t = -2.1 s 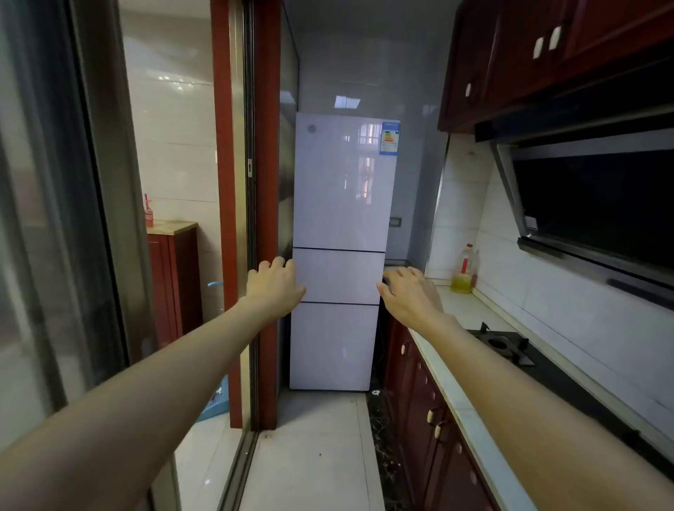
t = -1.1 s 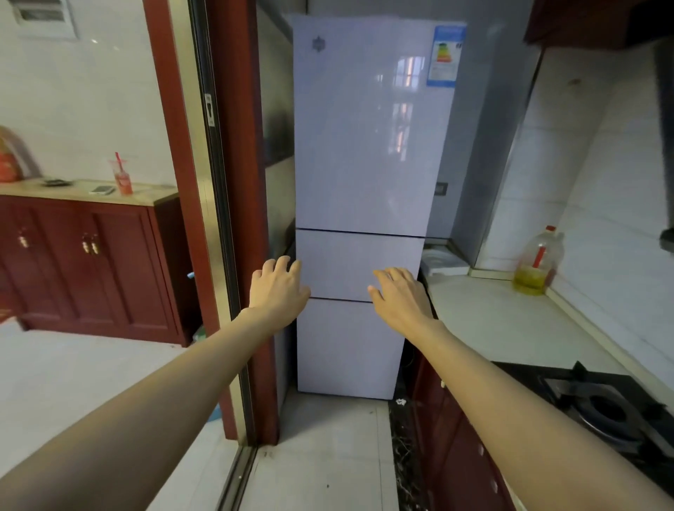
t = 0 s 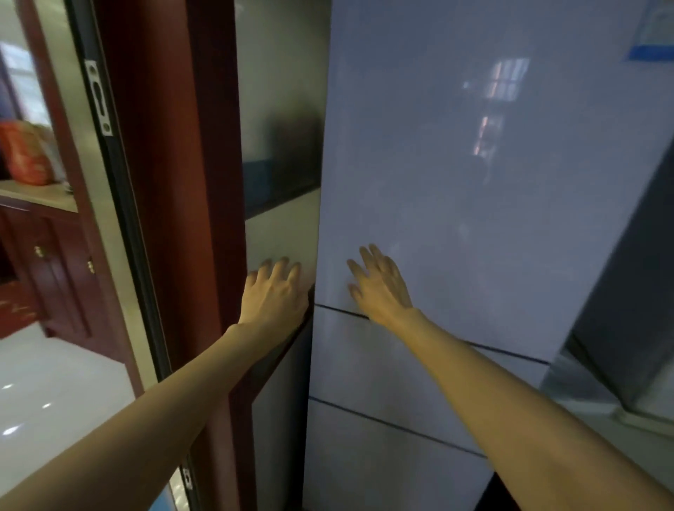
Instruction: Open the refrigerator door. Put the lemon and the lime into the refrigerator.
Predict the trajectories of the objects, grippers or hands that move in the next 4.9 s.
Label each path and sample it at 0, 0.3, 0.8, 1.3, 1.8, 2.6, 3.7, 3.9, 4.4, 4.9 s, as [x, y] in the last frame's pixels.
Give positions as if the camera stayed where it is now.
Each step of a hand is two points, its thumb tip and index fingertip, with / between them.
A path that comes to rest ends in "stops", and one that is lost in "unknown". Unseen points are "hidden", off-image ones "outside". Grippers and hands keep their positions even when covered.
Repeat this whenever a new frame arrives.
white upper refrigerator door: [479, 148] [479, 148] [436, 168] [429, 184] [455, 223] outside outside outside stops
left hand: [304, 291]/[297, 261] [302, 259]/[294, 228] [305, 255]/[296, 228] [275, 294]/[269, 260] [261, 361]/[262, 315] outside outside outside outside outside
right hand: [352, 284]/[353, 259] [315, 249]/[309, 224] [311, 250]/[314, 229] [298, 279]/[296, 254] [319, 354]/[313, 310] outside outside outside outside outside

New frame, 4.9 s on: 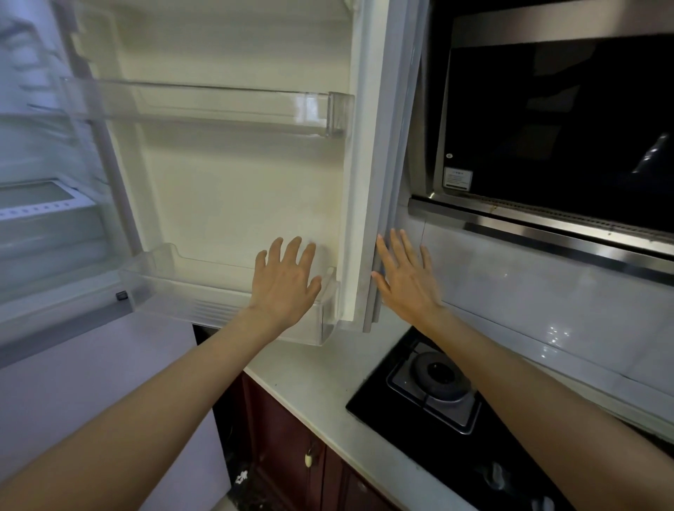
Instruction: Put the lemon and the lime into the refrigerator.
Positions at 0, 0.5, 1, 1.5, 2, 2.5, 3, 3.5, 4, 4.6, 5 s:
left hand: [317, 271]/[309, 239] [389, 328]/[384, 292] outside unknown
right hand: [375, 271]/[383, 236] [484, 334]/[496, 307] outside unknown

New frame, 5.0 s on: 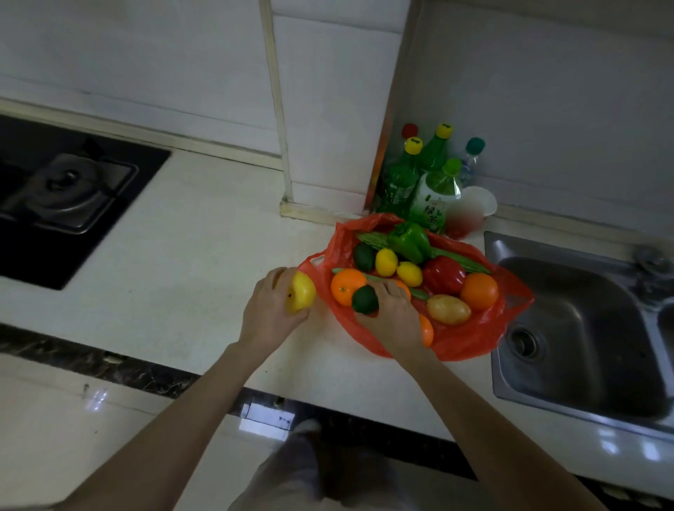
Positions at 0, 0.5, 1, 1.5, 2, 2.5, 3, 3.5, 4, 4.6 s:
large yellow lemon: [299, 291] [161, 372] outside outside hidden hidden hidden hidden hidden hidden
dark green lime: [365, 300] [267, 314] outside outside outside outside hidden hidden hidden hidden
left hand: [308, 311]/[295, 270] [183, 387]/[140, 355] outside unknown
right hand: [357, 311]/[369, 282] [266, 338]/[258, 302] outside outside outside unknown

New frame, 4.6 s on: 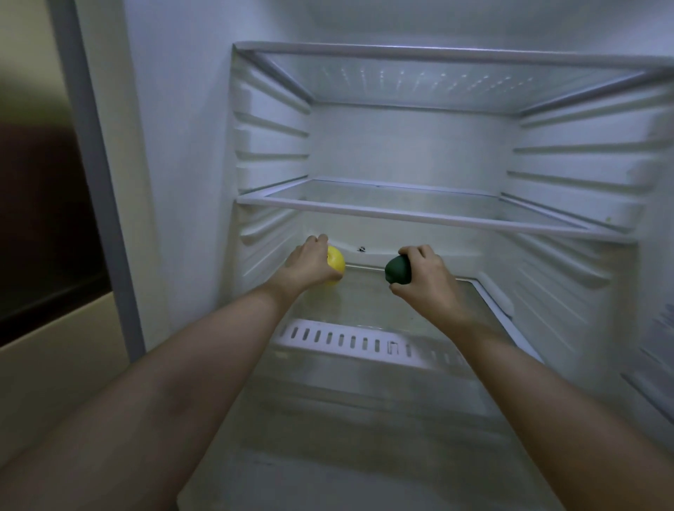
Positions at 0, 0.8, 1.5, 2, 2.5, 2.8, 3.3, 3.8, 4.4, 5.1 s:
large yellow lemon: [331, 262] [330, 261] [297, 271] [297, 271] [297, 271] [297, 271] [297, 271] [297, 271] hidden hidden
dark green lime: [399, 271] [401, 277] [512, 347] hidden hidden hidden hidden hidden hidden hidden
left hand: [341, 274]/[325, 242] [343, 272]/[326, 236] [360, 329]/[348, 274] unknown
right hand: [394, 283]/[401, 252] [395, 290]/[401, 260] [482, 369]/[511, 295] unknown

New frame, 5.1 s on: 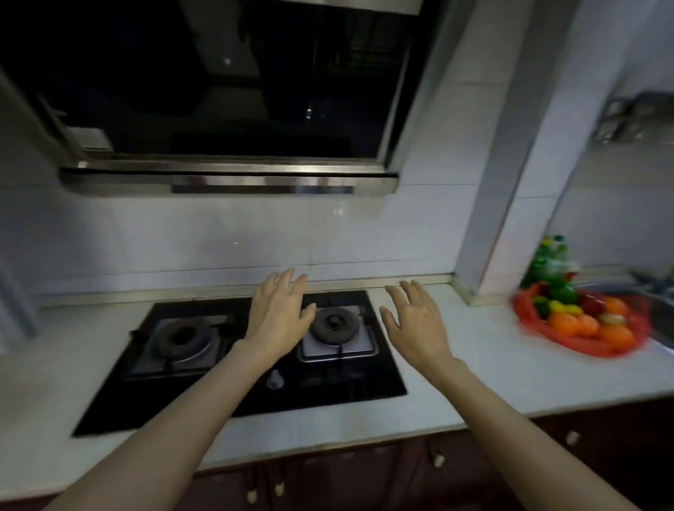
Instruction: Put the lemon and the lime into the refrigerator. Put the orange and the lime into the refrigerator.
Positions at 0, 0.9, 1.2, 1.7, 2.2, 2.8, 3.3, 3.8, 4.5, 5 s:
orange: [563, 323] [563, 323] [563, 323] [563, 323] [569, 324] [563, 318] [545, 321] [534, 320] [535, 306] [594, 381]
dark green lime: [541, 309] [541, 309] [541, 309] [541, 309] [541, 309] [541, 309] [540, 312] [532, 318] [531, 281] [544, 315]
left hand: [314, 302]/[303, 273] [638, 339]/[630, 315] [618, 335]/[608, 315] [586, 314]/[570, 298] [585, 330]/[565, 310] [579, 325]/[560, 306] [562, 326]/[540, 306] [549, 324]/[528, 305] [554, 309]/[531, 289] [620, 375]/[599, 362]
right hand: [385, 308]/[391, 289] outside outside [640, 318]/[633, 313] [626, 311]/[614, 306] [601, 305]/[587, 297] [559, 303]/[544, 294] [548, 314]/[537, 303] [559, 282]/[545, 266] [584, 318]/[565, 299]

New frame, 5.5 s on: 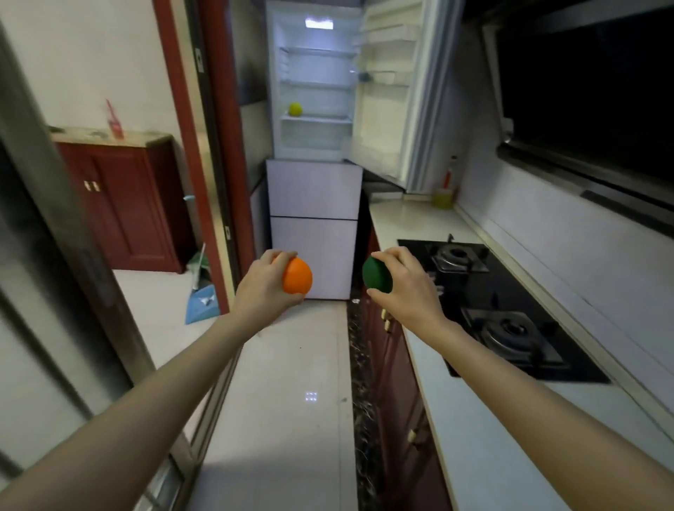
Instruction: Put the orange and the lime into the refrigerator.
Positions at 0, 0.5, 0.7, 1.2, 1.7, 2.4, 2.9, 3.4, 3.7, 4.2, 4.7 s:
orange: [295, 277] [269, 216] [278, 200] [279, 170] [282, 138] [301, 107] [308, 104] [310, 107] [310, 107] [310, 104] [308, 99]
dark green lime: [377, 274] [328, 222] [328, 202] [316, 171] [314, 136] [318, 109] [325, 105] stops
left hand: [303, 296]/[295, 251] [278, 231]/[269, 200] [287, 212]/[276, 184] [286, 180]/[277, 159] [285, 145]/[281, 129] [304, 114]/[300, 100] [310, 110]/[308, 99] [312, 111]/[310, 101] [313, 110]/[310, 101] [313, 108]/[311, 101] [309, 109]/[306, 105]
right hand: [371, 288]/[375, 255] [323, 228]/[325, 205] [325, 206]/[325, 188] [314, 174]/[314, 161] [311, 139]/[312, 128] [316, 112]/[318, 103] [322, 108]/[325, 100] stops

